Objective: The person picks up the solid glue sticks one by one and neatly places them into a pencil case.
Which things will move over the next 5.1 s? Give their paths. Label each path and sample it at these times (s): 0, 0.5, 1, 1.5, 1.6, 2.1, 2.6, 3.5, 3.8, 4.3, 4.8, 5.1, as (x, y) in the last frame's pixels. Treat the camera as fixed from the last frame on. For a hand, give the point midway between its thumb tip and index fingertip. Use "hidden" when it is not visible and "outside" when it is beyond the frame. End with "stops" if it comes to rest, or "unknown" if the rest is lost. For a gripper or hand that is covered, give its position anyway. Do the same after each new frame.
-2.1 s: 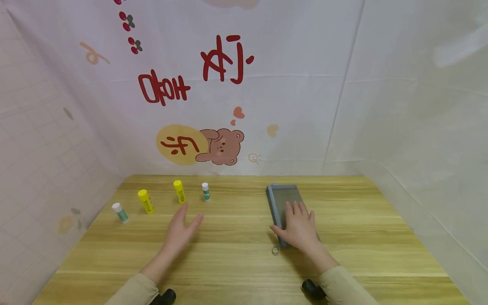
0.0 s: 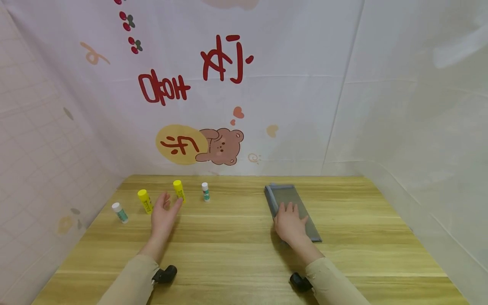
yellow glue stick: (179, 191) (179, 191) (179, 191) (180, 189) (180, 189) (182, 192) (185, 199) (205, 207) (212, 206) (227, 205) (235, 208) (242, 209)
left hand: (171, 196) (171, 192) (174, 190) (177, 188) (178, 188) (179, 191) (182, 196) (203, 203) (211, 202) (224, 200) (232, 203) (237, 203)

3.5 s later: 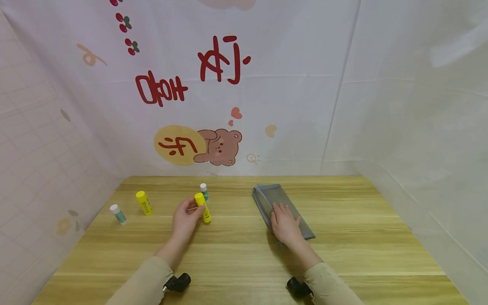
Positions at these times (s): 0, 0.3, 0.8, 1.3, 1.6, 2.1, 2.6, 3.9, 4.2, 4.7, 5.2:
yellow glue stick: (203, 208) (210, 207) (224, 206) (233, 209) (239, 209) (249, 208) (257, 209) (277, 197) stops
left hand: (202, 204) (209, 203) (222, 201) (230, 203) (236, 204) (247, 203) (256, 204) (259, 208) (257, 208) (248, 206) (239, 204)

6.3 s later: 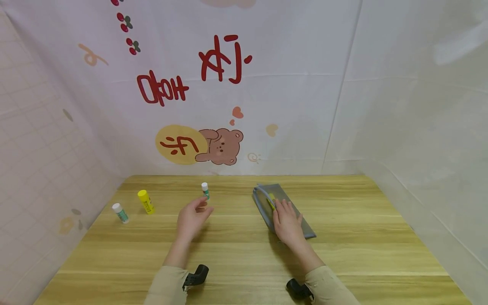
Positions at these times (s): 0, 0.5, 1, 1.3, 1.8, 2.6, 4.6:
left hand: (210, 204) (194, 204) (172, 202) (158, 202) (143, 203) (139, 200) (149, 203)

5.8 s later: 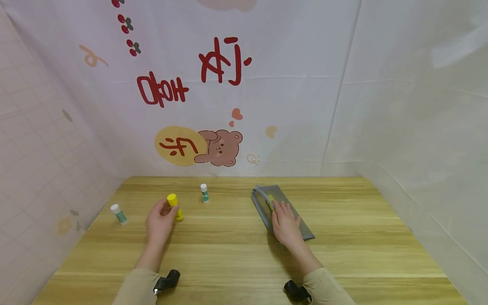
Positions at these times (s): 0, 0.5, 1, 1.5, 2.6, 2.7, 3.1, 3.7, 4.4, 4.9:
yellow glue stick: (175, 208) (190, 207) (207, 206) (221, 204) (252, 209) (253, 209) (260, 210) (263, 211) hidden hidden
left hand: (173, 203) (189, 203) (206, 202) (221, 201) (252, 204) (254, 204) (260, 205) (264, 206) (263, 207) (260, 209)

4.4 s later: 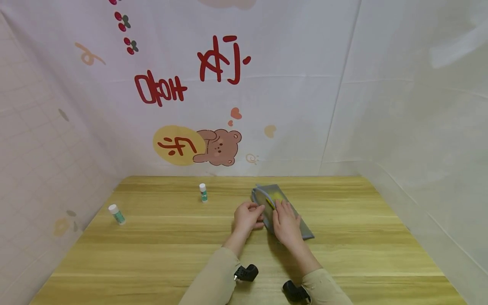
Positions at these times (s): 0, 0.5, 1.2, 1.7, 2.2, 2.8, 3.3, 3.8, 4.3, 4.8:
left hand: (262, 207) (259, 209) (248, 209) (233, 204) (219, 199) (206, 197) (199, 193) (198, 189) (201, 189) (202, 190)

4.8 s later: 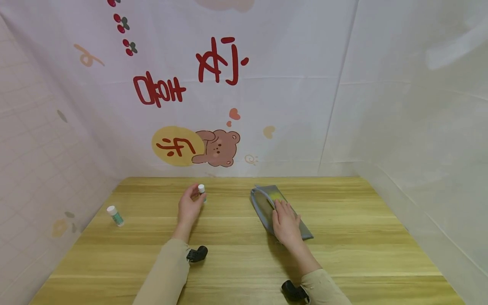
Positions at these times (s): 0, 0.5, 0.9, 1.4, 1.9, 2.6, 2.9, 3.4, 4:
white and teal glue stick: (202, 193) (202, 193) (204, 194) (211, 197) (224, 200) (240, 204) (244, 206) (251, 208) (260, 211)
left hand: (201, 190) (203, 191) (204, 193) (212, 194) (225, 196) (240, 200) (244, 202) (251, 204) (260, 207)

